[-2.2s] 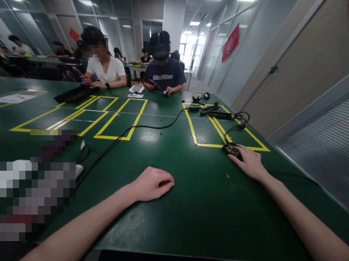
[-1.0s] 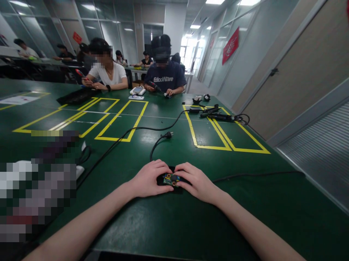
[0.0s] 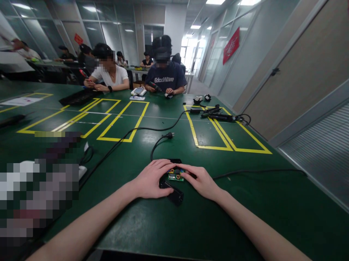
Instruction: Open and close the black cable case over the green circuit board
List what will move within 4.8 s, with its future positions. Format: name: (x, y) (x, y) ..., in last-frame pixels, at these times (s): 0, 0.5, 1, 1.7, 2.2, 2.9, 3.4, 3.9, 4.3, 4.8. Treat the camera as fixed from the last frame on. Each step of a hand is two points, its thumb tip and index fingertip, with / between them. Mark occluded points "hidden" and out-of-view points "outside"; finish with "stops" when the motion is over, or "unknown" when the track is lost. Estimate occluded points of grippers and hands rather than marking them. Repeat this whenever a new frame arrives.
black cable case bottom half: (173, 194) (173, 188) (174, 184) (174, 184) (174, 184) (174, 184) (177, 182) (175, 180) stops
left hand: (171, 191)/(178, 167) (173, 183)/(174, 174) (173, 178)/(175, 170) (166, 171)/(167, 170) (166, 172)/(169, 165) (166, 169)/(169, 167) (169, 180)/(168, 170) (168, 185)/(168, 174) (162, 169)/(166, 169) (161, 168)/(166, 170)
right hand: (180, 173)/(173, 166) (178, 177)/(177, 177) (180, 182)/(177, 176) (180, 179)/(176, 169) (180, 178)/(177, 163) (181, 174)/(177, 163) (185, 170)/(193, 180) (183, 174)/(192, 184) (186, 169)/(187, 178) (186, 171)/(186, 173)

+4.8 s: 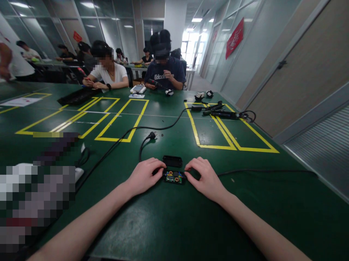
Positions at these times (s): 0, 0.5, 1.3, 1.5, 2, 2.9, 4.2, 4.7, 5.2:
black cable case bottom half: (174, 180) (173, 180) (174, 181) (174, 181) (174, 181) (174, 181) (176, 187) (177, 180) (178, 183)
black cable case lid: (172, 161) (172, 161) (173, 161) (173, 161) (174, 166) (176, 168) (175, 181) (177, 175) (178, 179)
left hand: (161, 169)/(166, 170) (163, 168)/(166, 172) (162, 167)/(169, 161) (163, 168)/(168, 164) (165, 169)/(168, 172) (166, 173)/(169, 175) (170, 190)/(175, 178) (174, 181)/(176, 170) (174, 184)/(178, 174)
right hand: (187, 171)/(187, 174) (185, 171)/(184, 171) (182, 171)/(179, 156) (182, 169)/(178, 159) (184, 169)/(181, 171) (185, 173)/(180, 165) (186, 179)/(184, 184) (182, 182)/(175, 173) (181, 183)/(176, 177)

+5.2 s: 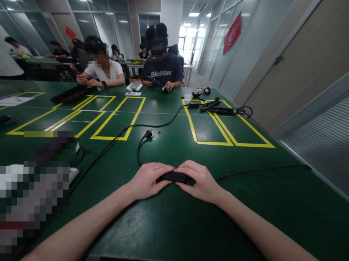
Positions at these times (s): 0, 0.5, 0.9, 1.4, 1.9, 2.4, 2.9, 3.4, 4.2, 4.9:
left hand: (172, 181)/(176, 172) (172, 181)/(174, 171) (172, 181)/(177, 172) (171, 180)/(177, 179) (175, 184)/(172, 174) (175, 185)/(174, 175) (175, 186)/(171, 177) (175, 184)/(173, 174) (175, 179)/(170, 176) (175, 181)/(171, 177)
right hand: (179, 180)/(173, 174) (179, 180)/(175, 174) (180, 181)/(177, 173) (180, 178)/(175, 175) (179, 183)/(173, 173) (177, 186)/(176, 179) (177, 188)/(175, 179) (176, 190)/(171, 172) (178, 185)/(170, 171) (178, 183)/(172, 172)

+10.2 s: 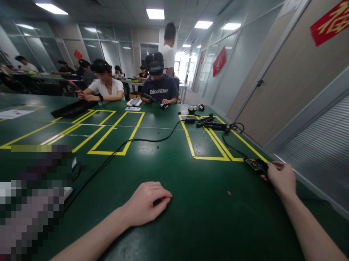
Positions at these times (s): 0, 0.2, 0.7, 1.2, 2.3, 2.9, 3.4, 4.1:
green circuit board with black power cord: (254, 165) (253, 164) (246, 163) (240, 162) (170, 205) (168, 208) (169, 205) (172, 197)
black cable case bottom half: (256, 169) (255, 168) (245, 166) (236, 164) (167, 228) stops
black cable case lid: (263, 165) (265, 166) hidden hidden hidden (171, 182) stops
left hand: (169, 199)/(173, 202) (169, 199)/(173, 202) (169, 199)/(173, 202) (169, 199)/(174, 202) (173, 230)/(177, 190) (173, 226)/(177, 191) (174, 216)/(173, 192) (155, 199)/(163, 191)
right hand: (265, 163)/(268, 162) (257, 160)/(266, 162) unknown

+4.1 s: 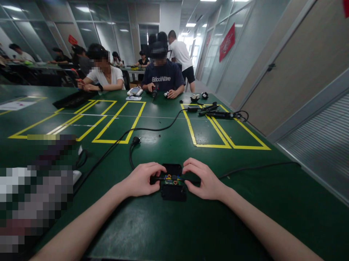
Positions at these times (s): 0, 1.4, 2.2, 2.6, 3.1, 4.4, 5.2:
green circuit board with black power cord: (173, 181) (173, 191) (172, 180) (173, 181) (172, 178) (172, 177) hidden
black cable case bottom half: (173, 194) (173, 194) (172, 183) (173, 184) (172, 182) (172, 180) (174, 183)
left hand: (158, 182)/(165, 176) (155, 187)/(150, 190) (157, 169)/(152, 177) (158, 170)/(153, 178) (163, 168)/(155, 176) (164, 166)/(166, 161) (172, 182)/(174, 175)
right hand: (186, 182)/(182, 177) (185, 187)/(191, 192) (185, 177)/(183, 181) (185, 174)/(193, 183) (186, 170)/(181, 172) (180, 168)/(176, 159) (180, 184)/(180, 179)

